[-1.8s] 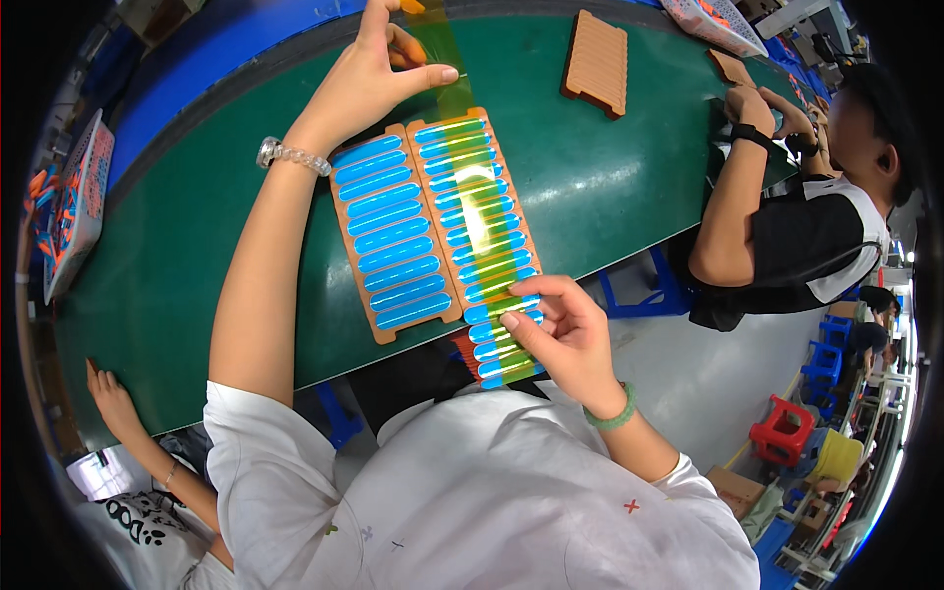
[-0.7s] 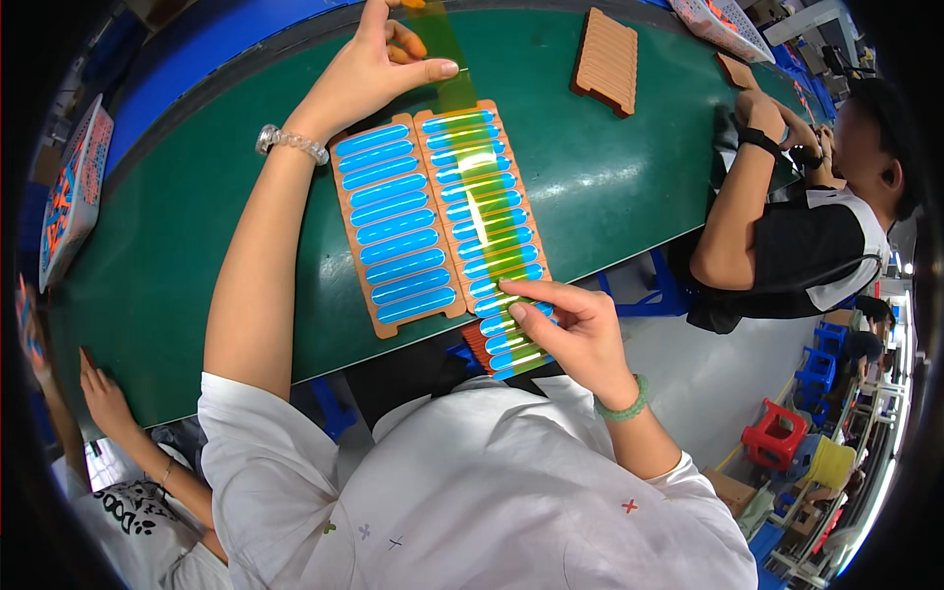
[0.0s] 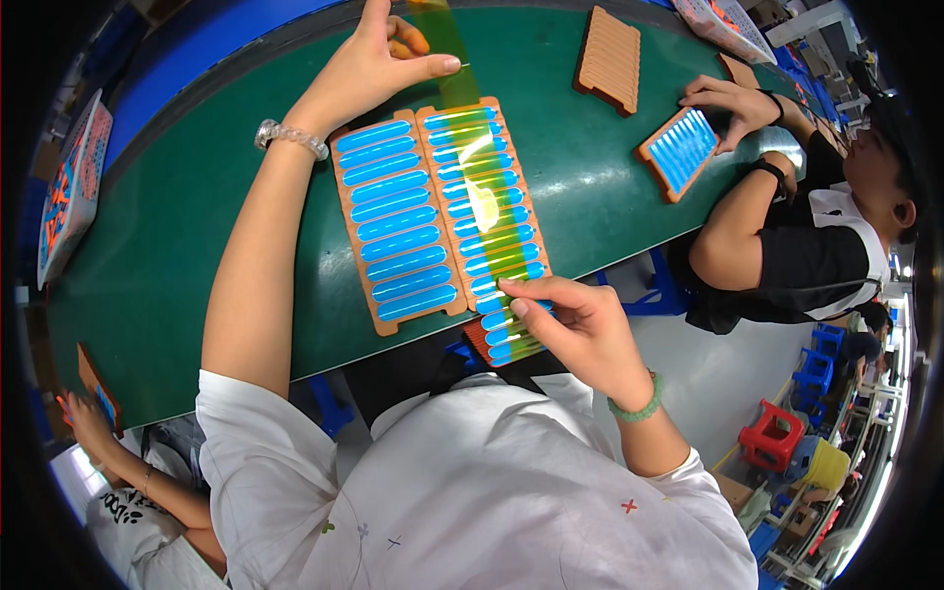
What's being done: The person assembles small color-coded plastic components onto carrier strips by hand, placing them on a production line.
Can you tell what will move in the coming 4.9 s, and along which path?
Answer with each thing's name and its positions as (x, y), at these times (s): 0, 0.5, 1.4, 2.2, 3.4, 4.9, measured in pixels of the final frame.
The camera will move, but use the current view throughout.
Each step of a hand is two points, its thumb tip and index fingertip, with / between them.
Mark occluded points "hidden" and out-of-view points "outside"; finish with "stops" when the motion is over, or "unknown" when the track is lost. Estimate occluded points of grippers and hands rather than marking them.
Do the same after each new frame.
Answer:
yellow tape strip with blue plastic pieces: (493, 251) (493, 238) (495, 233) (486, 189) (519, 361) (522, 354)
orange grooved tray: (484, 201) (484, 201) (484, 201) (484, 201) (166, 210) (139, 261)
left hand: (458, 66)/(421, 3) (461, 66)/(423, 1) (462, 56)/(440, 19) outside (150, 201)/(143, 178) (324, 315)/(364, 282)
right hand: (518, 311)/(506, 289) (509, 325)/(512, 292) (471, 130)/(473, 128) (489, 50)/(487, 61) (522, 367)/(521, 376) (528, 354)/(522, 363)

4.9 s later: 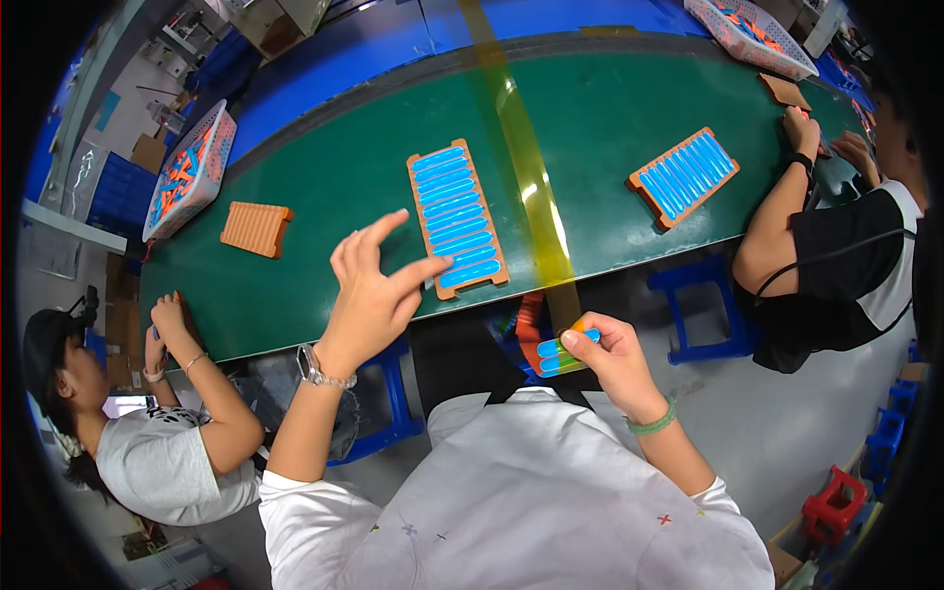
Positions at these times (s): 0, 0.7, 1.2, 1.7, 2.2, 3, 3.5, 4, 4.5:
yellow tape strip with blue plastic pieces: (562, 336) (557, 338) (556, 340) (553, 336) (564, 308) (549, 257) (550, 257) (540, 231) (531, 210)
orange grooved tray: (456, 218) (456, 218) (457, 219) (529, 209) stops
left hand: (404, 283)/(438, 259) (414, 300)/(441, 273) (421, 298)/(415, 223) (465, 211)/(462, 149) (475, 67)/(473, 71) (464, 67)/(456, 64) stops
right hand: (566, 336)/(563, 346) (559, 337)/(558, 347) (558, 336)/(559, 350) (551, 336)/(548, 347) (573, 320)/(593, 282) (570, 297)/(563, 273) (569, 295)/(562, 271) (570, 305)/(571, 264) (556, 258)/(549, 249)

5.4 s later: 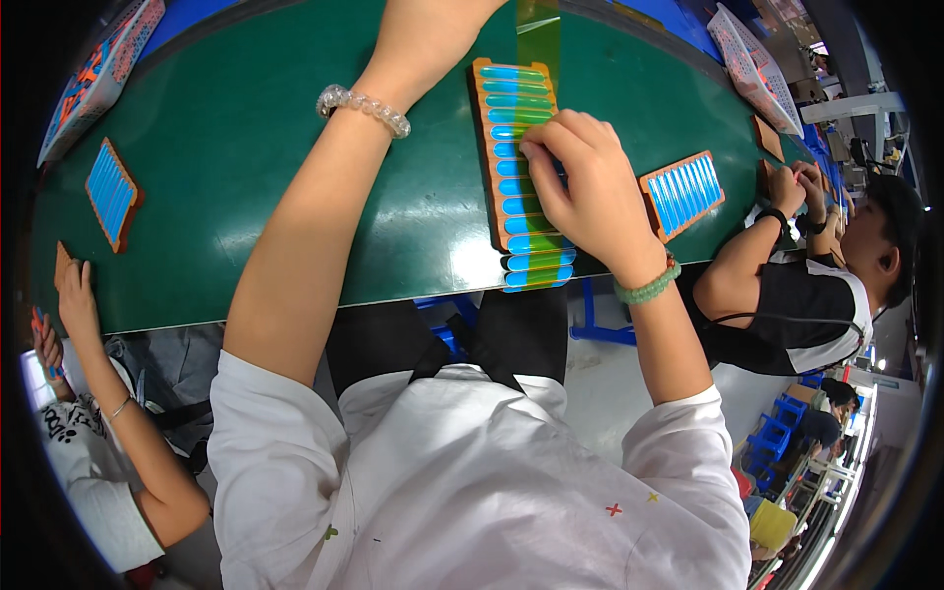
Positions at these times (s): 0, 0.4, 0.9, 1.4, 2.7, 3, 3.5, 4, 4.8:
yellow tape strip with blue plastic pieces: (534, 199) (535, 193) (533, 189) (537, 169) (584, 250) (565, 352) (584, 360) (547, 345) (554, 335)
orange grooved tray: (521, 156) (521, 156) (521, 156) (521, 156) (260, 60) (203, 86) (209, 102) stops
orange grooved tray: (683, 195) (683, 195) (683, 195) (683, 195) (683, 195) (683, 195) (678, 193) (511, 191) (532, 202)
left hand: outside outside (503, 10)/outside outside (296, 99)/(310, 51) (287, 90)/(310, 38) (640, 235)/(672, 146) (423, 167)/(450, 43) (472, 285)/(513, 233)
right hand: (536, 153)/(538, 149) (523, 97)/(525, 97) (526, 69)/(523, 69) (533, 75)/(515, 70) (605, 216)/(590, 222) (577, 351)/(558, 348) (592, 364)/(574, 364) (551, 350)/(545, 350) (567, 332)/(559, 332)

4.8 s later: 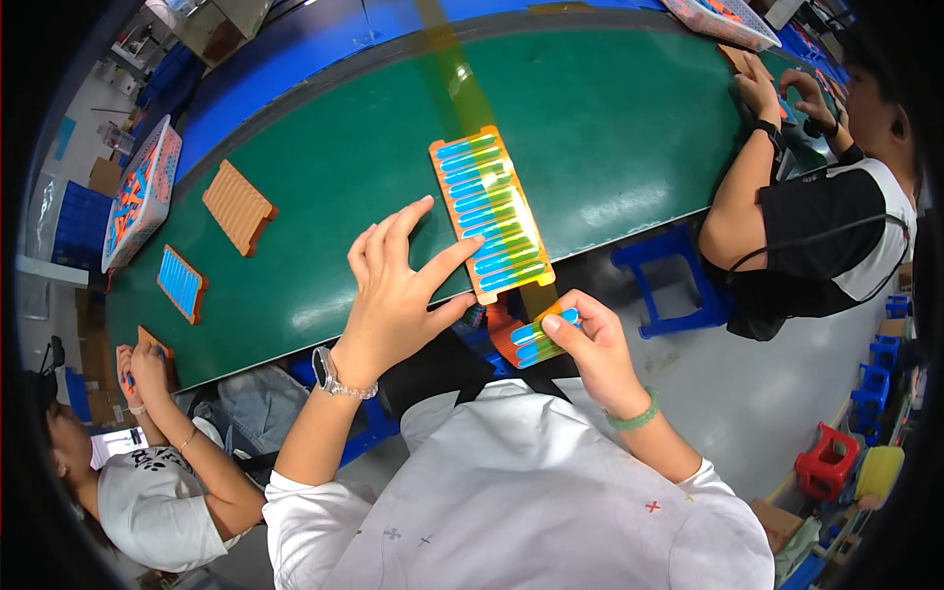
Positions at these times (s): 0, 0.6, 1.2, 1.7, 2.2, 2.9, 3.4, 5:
yellow tape strip with blue plastic pieces: (540, 324) (524, 321) (524, 310) (529, 295) (520, 271) (507, 258) (506, 258) (498, 224)
left hand: (463, 298)/(474, 244) (455, 302)/(474, 238) (460, 82)/(460, 80) (489, 142)/(450, 67) (477, 124)/(432, 60) (472, 126)/(431, 60) (474, 125)/(428, 62) (469, 95)/(459, 76)
right hand: (549, 318)/(545, 321) (533, 321)/(527, 322) (535, 311)/(528, 317) (534, 305)/(532, 304) (526, 297)/(526, 272) (516, 302)/(511, 279) (513, 299)/(511, 278) (477, 162)/(479, 161)

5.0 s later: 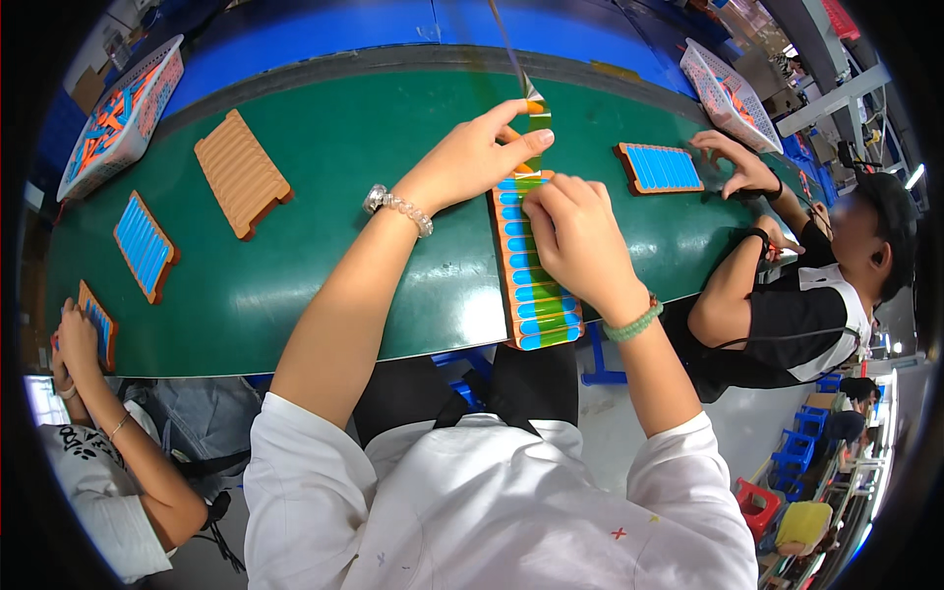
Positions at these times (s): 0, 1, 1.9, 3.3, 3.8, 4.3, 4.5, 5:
yellow tape strip with blue plastic pieces: (537, 273) (527, 232) (485, 234) (418, 259) (426, 262) stops
orange grooved tray: (243, 173) (243, 173) (243, 173) (243, 173) (238, 151) (210, 143) stops
orange grooved tray: (528, 258) (566, 283) (626, 102) stops
orange grooved tray: (146, 246) (146, 246) (146, 246) (141, 240) (129, 253) (122, 253) (136, 283) (261, 322)
left hand: (550, 141)/(529, 112) (503, 58)/(511, 19) (457, 40)/(494, 38) (188, 243)/(121, 233) (266, 197)/(259, 169) (159, 266)/(114, 268) (178, 303)/(128, 301) (324, 372)/(266, 375)
right hand: (537, 208)/(539, 208) (553, 301)/(539, 234) (560, 69)/(557, 73) (418, 178)/(413, 195) (428, 178)/(423, 195) (431, 178)/(427, 197) (430, 180)/(427, 198) (432, 172)/(427, 191)

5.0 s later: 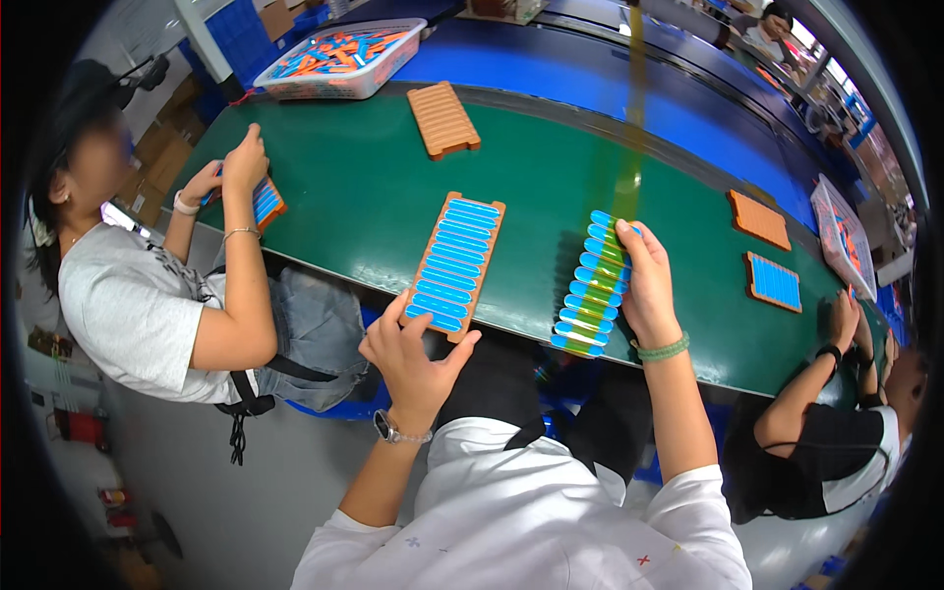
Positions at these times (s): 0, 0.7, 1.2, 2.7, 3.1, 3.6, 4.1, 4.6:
yellow tape strip with blue plastic pieces: (596, 282) (599, 284) (600, 284) (553, 371) (556, 351) (562, 322) (564, 319) (577, 279)
orange grooved tray: (454, 265) (504, 263) (511, 256) (579, 270) stops
left hand: (469, 335)/(429, 309) (509, 330)/(476, 286) (510, 334)/(476, 271) (585, 192)/(574, 173) (613, 211)/(613, 130) (614, 204)/(605, 125) stops
right hand: (623, 221)/(614, 233) (621, 222)/(613, 235) (622, 228)/(614, 240) (562, 364)/(553, 375) (551, 360)/(574, 339) (552, 353)/(563, 331) (555, 351)/(564, 331) (545, 364)/(565, 332)

